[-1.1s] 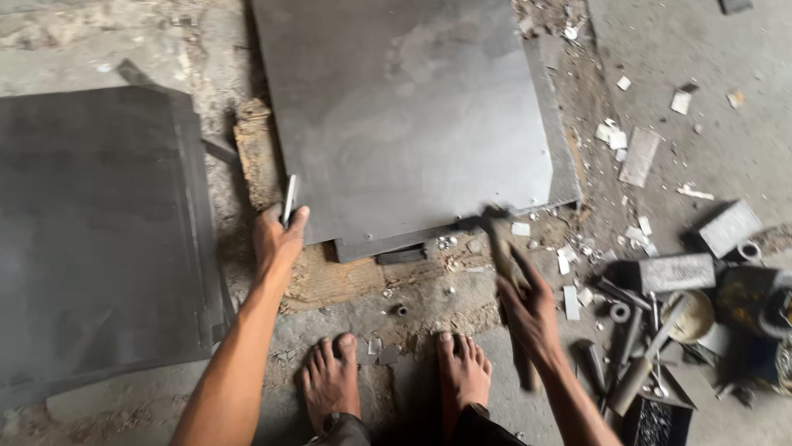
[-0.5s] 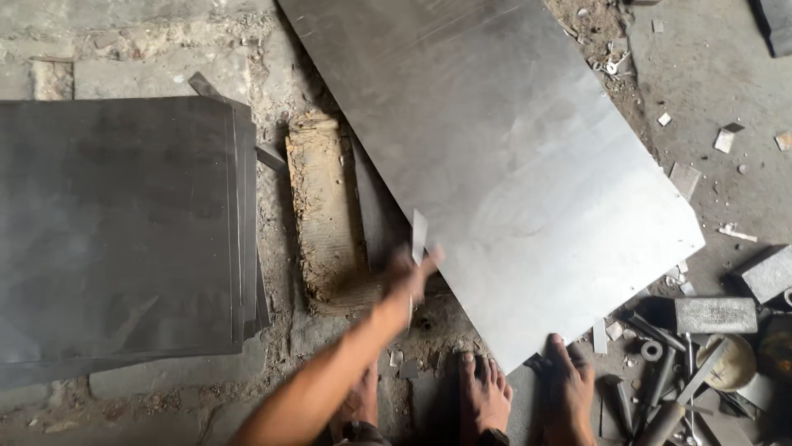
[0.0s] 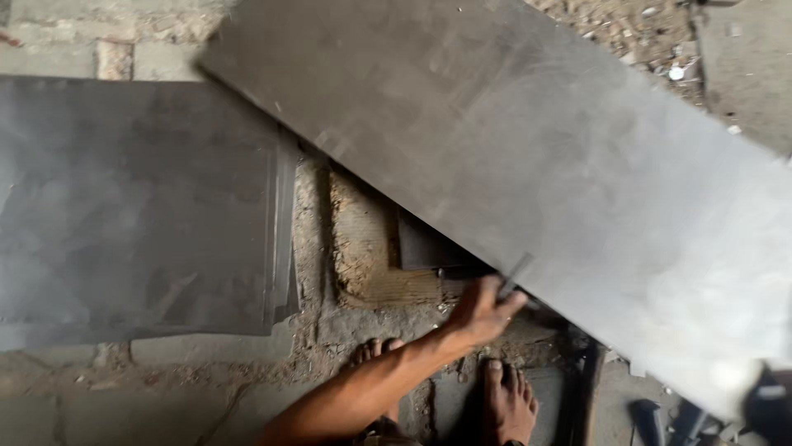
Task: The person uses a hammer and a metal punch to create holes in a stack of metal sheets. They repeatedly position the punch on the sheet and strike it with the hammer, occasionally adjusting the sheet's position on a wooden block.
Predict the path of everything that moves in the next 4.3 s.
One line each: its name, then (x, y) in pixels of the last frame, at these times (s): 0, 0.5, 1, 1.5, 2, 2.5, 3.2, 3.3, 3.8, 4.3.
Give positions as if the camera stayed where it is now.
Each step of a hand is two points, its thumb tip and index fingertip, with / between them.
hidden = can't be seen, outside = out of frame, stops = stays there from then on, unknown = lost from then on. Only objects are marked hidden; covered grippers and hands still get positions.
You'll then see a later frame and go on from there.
large shiny metal sheet: (520, 167) (476, 123) (465, 146) (462, 158) stops
ball-peen hammer with wooden handle: (590, 384) (590, 384) (576, 374) (580, 366) (545, 371) (545, 371) (539, 381) (543, 382) (580, 380) (565, 282)
long pointed steel rod: (501, 291) (320, 264) (322, 258) (393, 280) (400, 280) (368, 283) stops
short metal punch: hidden hidden hidden hidden (622, 383) (603, 348) (491, 203) (494, 202) (500, 199) (506, 207)
left hand: (519, 291)/(512, 297) (331, 232)/(333, 242) (343, 247)/(343, 267) (395, 298)/(412, 278) (407, 292)/(413, 278) (465, 304)/(483, 290) (487, 205)/(492, 206) (491, 206)/(497, 206) (499, 203)/(503, 202) (499, 214)/(509, 214)
right hand: (511, 363)/(524, 364) (558, 363)/(575, 340) (566, 421)/(597, 402) (568, 404)/(591, 391) (610, 382)/(610, 375) (621, 344)/(619, 348) (530, 390)/(565, 366) (533, 392)/(555, 367) (567, 391)/(583, 363) (577, 314)/(598, 274)

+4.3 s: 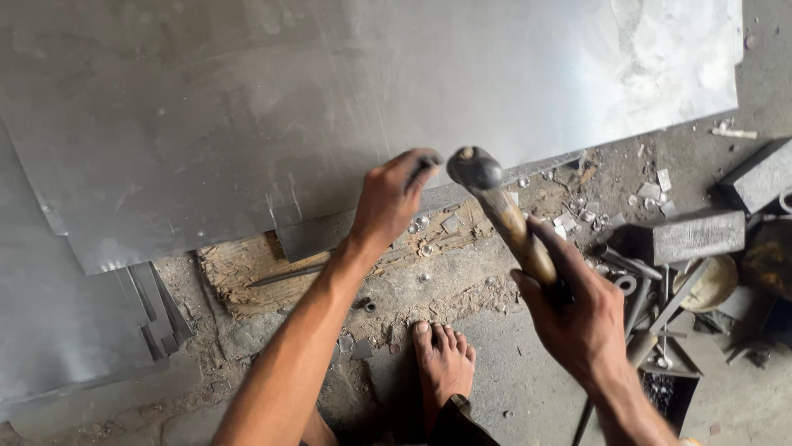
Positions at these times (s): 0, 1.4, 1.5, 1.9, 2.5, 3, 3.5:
large shiny metal sheet: (371, 87) (330, 113) (327, 112) (329, 115) (324, 112) (328, 105) (318, 49)
ball-peen hammer with wooden handle: (514, 229) (346, 204) (342, 203) (343, 197) (313, 205) (318, 214) (450, 282)
short metal punch: (427, 162) (363, 363) (363, 363) (363, 363) (363, 363) (363, 363) hidden
left hand: (424, 168)/(437, 165) (207, 228)/(173, 230) (205, 225)/(167, 236) (203, 231)/(171, 230) (207, 231)/(179, 236) (218, 222)/(181, 233) (224, 216)/(222, 212)
right hand: (521, 280)/(542, 228) (342, 253)/(336, 221) (338, 251)/(326, 217) (338, 244)/(323, 206) (313, 247)/(293, 212) (325, 258)/(311, 231) (446, 322)/(452, 278)

